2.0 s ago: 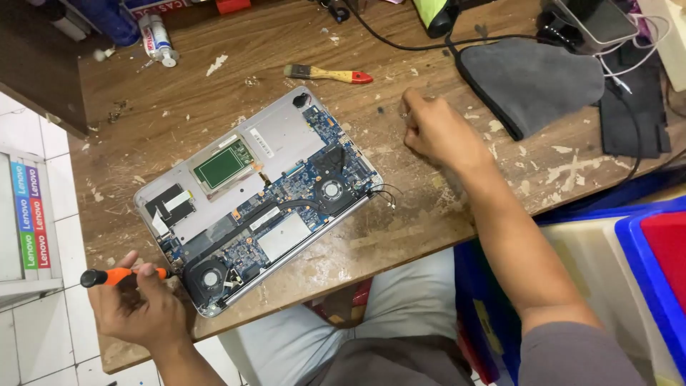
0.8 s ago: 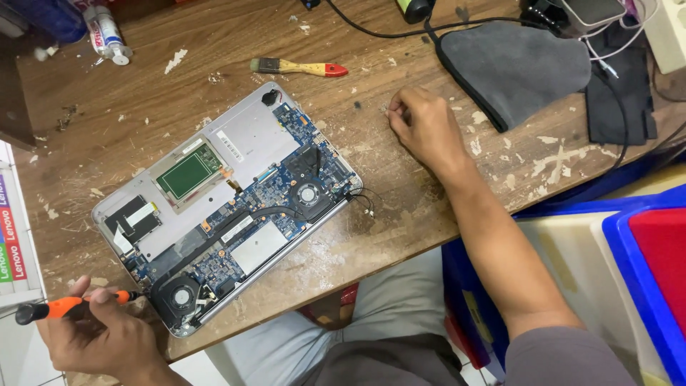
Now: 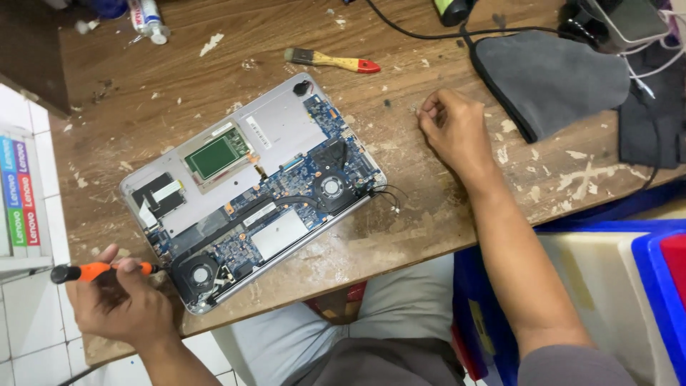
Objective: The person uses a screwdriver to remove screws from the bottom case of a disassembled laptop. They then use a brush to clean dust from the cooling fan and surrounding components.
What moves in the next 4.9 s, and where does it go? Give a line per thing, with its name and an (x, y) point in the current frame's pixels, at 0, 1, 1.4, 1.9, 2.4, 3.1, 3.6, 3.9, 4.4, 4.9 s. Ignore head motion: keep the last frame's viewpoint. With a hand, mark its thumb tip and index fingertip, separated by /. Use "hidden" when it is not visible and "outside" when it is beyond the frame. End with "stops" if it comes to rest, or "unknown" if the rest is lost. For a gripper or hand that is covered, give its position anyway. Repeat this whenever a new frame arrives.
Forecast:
orange and black screwdriver: (102, 271) (99, 263) (127, 260) (116, 263) (97, 273) (104, 269) (99, 266) (111, 267) (124, 270) (116, 277)
left hand: (118, 254)/(115, 252) (137, 260)/(91, 257) (150, 263)/(86, 255) (95, 274)/(88, 257) (60, 294)/(60, 277) (68, 289)/(74, 271) (76, 288)/(75, 265) (106, 266)/(74, 272) (128, 266)/(99, 274) (118, 266)/(90, 284)
right hand: (423, 112)/(425, 116) (116, 286)/(99, 265) (117, 283)/(122, 258) (128, 272)/(130, 251) (129, 274)/(128, 270) (141, 270)/(132, 269) (127, 273)/(135, 271) (142, 273)/(136, 259) (143, 270)/(145, 262) (135, 271)/(131, 260)

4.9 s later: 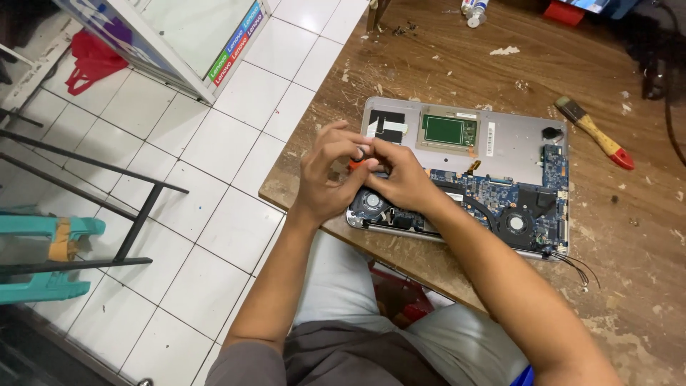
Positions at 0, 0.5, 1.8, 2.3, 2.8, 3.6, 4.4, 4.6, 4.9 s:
orange and black screwdriver: (355, 163) (359, 163) (359, 156) (357, 158) (360, 161) (358, 158) (359, 150) (361, 152) (364, 146)
left hand: (377, 160)/(360, 157) (381, 165)/(362, 155) (363, 155)/(360, 147) (368, 160)/(357, 152) (374, 163)/(361, 151) (371, 160)/(363, 147) (359, 155)/(366, 134) (371, 157)/(366, 138) (368, 150)/(374, 134)

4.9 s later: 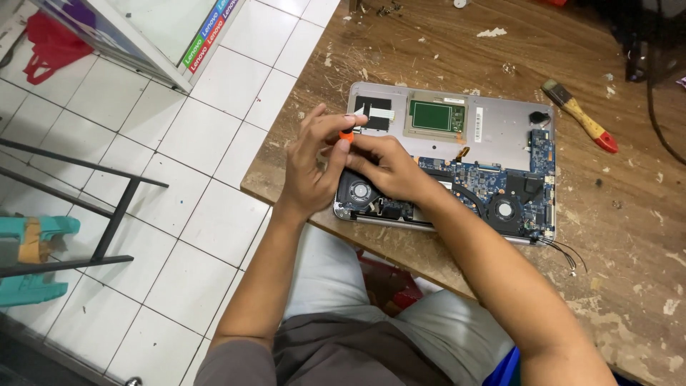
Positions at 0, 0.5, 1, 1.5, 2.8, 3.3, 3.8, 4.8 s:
orange and black screwdriver: (346, 136) (341, 138) (344, 141) (346, 143) (340, 148) (339, 149) (339, 145) (336, 137)
left hand: (350, 141)/(356, 123) (345, 143)/(345, 127) (355, 143)/(349, 127) (357, 145)/(353, 130) (360, 147)/(343, 128) (358, 156)/(345, 139) (353, 150)/(345, 133) (338, 144)/(342, 121)
right hand: (336, 152)/(335, 159) (339, 153)/(328, 147) (333, 162)/(341, 163) (331, 151)/(344, 164) (336, 162)/(340, 163) (335, 161)/(341, 153) (328, 157)/(333, 163) (338, 156)/(328, 149)

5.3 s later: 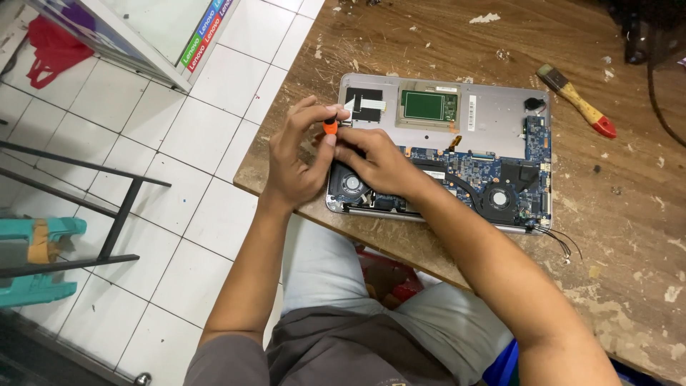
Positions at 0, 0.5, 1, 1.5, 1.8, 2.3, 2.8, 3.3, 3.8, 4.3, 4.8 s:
orange and black screwdriver: (330, 128) (326, 129) (323, 129) (322, 131) (327, 137) (318, 136) (322, 133) (320, 128) (321, 132) (332, 135) (330, 126)
left hand: (336, 136)/(336, 116) (334, 134)/(329, 115) (330, 134)/(327, 113) (329, 135)/(325, 118) (343, 139)/(330, 122) (340, 138)/(320, 123) (336, 137)/(322, 121) (327, 133)/(317, 110) (339, 135)/(318, 119) (340, 137)/(334, 120) (333, 132)/(337, 108)

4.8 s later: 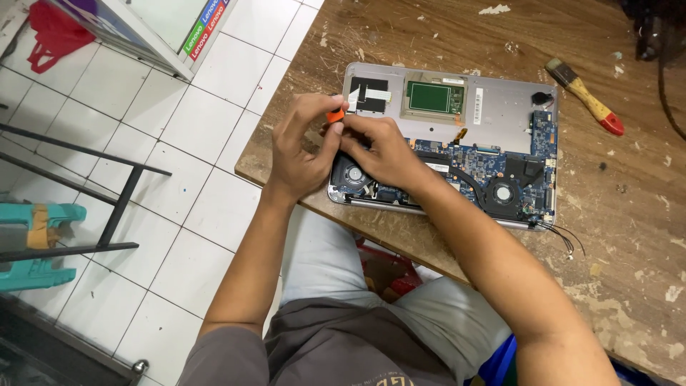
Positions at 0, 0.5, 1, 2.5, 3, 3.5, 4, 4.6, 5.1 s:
orange and black screwdriver: (336, 116) (339, 115) (328, 118) (330, 119) (329, 121) (329, 120) (335, 111) (323, 106) (287, 118)
left hand: (338, 121)/(344, 97) (344, 120)/(350, 96) (339, 125)/(338, 97) (342, 125)/(336, 99) (341, 125)/(332, 104) (343, 121)/(333, 103) (319, 129)/(302, 78) (336, 132)/(336, 108) (290, 113)/(295, 111)
right hand: (330, 137)/(333, 139) (334, 136)/(337, 140) (331, 138)/(317, 128) (324, 144)/(317, 129) (329, 143)/(324, 130) (331, 143)/(326, 130) (334, 137)/(327, 125) (331, 141)/(325, 124) (353, 117)/(338, 120)

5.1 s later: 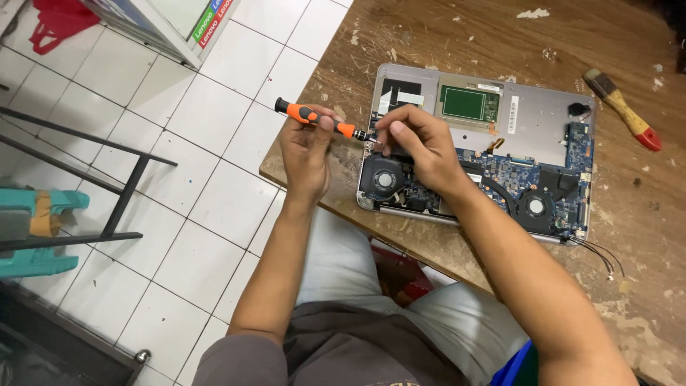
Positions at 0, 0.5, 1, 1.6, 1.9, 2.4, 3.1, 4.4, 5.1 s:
left hand: (328, 117)/(330, 114) (322, 117)/(317, 115) (326, 118)/(318, 116) (334, 122)/(323, 113) (320, 116)/(318, 110) (320, 122)/(316, 114) (330, 118)/(327, 100) (321, 122)/(335, 110) (326, 120)/(353, 116)
right hand: (392, 124)/(375, 125) (381, 141)/(378, 131) (377, 139)/(376, 135) (383, 133)/(380, 132) (380, 135)/(377, 136) (432, 175)/(439, 178) (662, 251)/(658, 247) (663, 231)/(657, 223) (666, 215)/(663, 230)

